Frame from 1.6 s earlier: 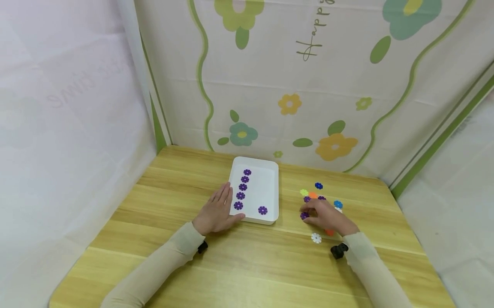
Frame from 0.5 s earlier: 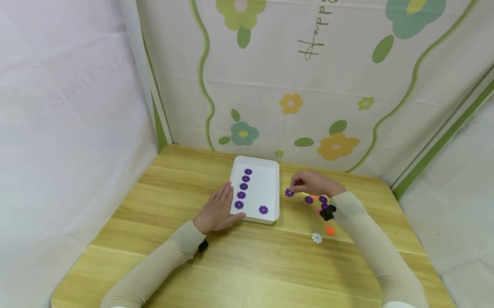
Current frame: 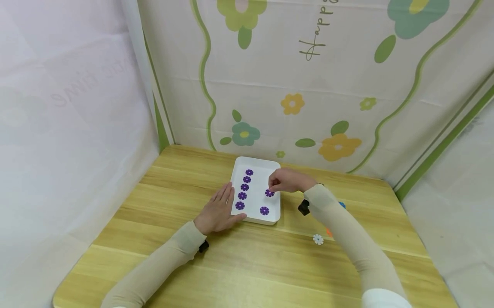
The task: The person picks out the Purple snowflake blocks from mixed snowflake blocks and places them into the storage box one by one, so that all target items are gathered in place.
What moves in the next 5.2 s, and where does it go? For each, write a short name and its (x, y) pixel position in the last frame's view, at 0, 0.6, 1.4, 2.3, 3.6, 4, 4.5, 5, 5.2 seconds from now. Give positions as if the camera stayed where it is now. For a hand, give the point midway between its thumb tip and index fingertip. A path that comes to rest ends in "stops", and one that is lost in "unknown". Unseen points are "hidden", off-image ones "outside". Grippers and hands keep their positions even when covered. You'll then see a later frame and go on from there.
purple snowflake block: (324, 200) (324, 200) (324, 200) (324, 200) (324, 200) (325, 201) (328, 200) (327, 190) (318, 185)
right hand: (271, 192) (265, 197) (266, 196) (318, 192) (325, 203) (325, 202) (331, 198) (329, 188) (321, 183)

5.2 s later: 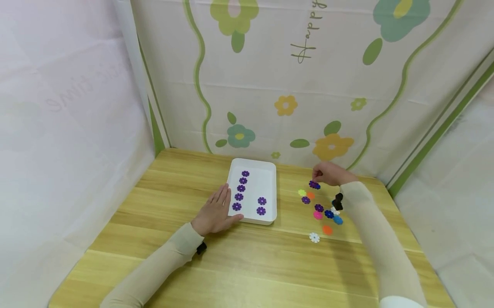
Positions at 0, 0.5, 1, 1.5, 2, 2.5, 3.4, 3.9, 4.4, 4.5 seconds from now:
purple snowflake block: (313, 184) (279, 178) (263, 188) (262, 191) stops
right hand: (316, 182) (281, 177) (264, 185) (262, 188) (270, 183) (297, 192) (305, 203) (301, 204) (299, 201) (298, 199)

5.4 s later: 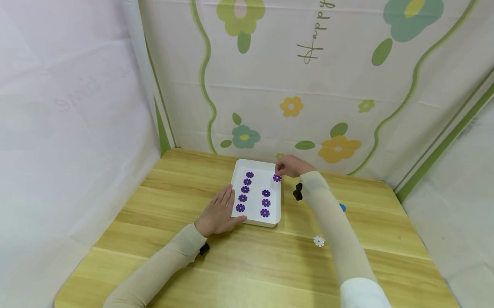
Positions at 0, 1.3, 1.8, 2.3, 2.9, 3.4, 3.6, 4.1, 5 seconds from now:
purple snowflake block: (276, 178) (266, 185) stops
purple snowflake block: (324, 211) (324, 211) (324, 211) (324, 211) (323, 210) (324, 210) (324, 209) (313, 194) (274, 171)
right hand: (278, 176) (267, 181) (279, 181) (311, 201) (325, 216) (326, 214) (326, 210) (315, 192) (276, 170)

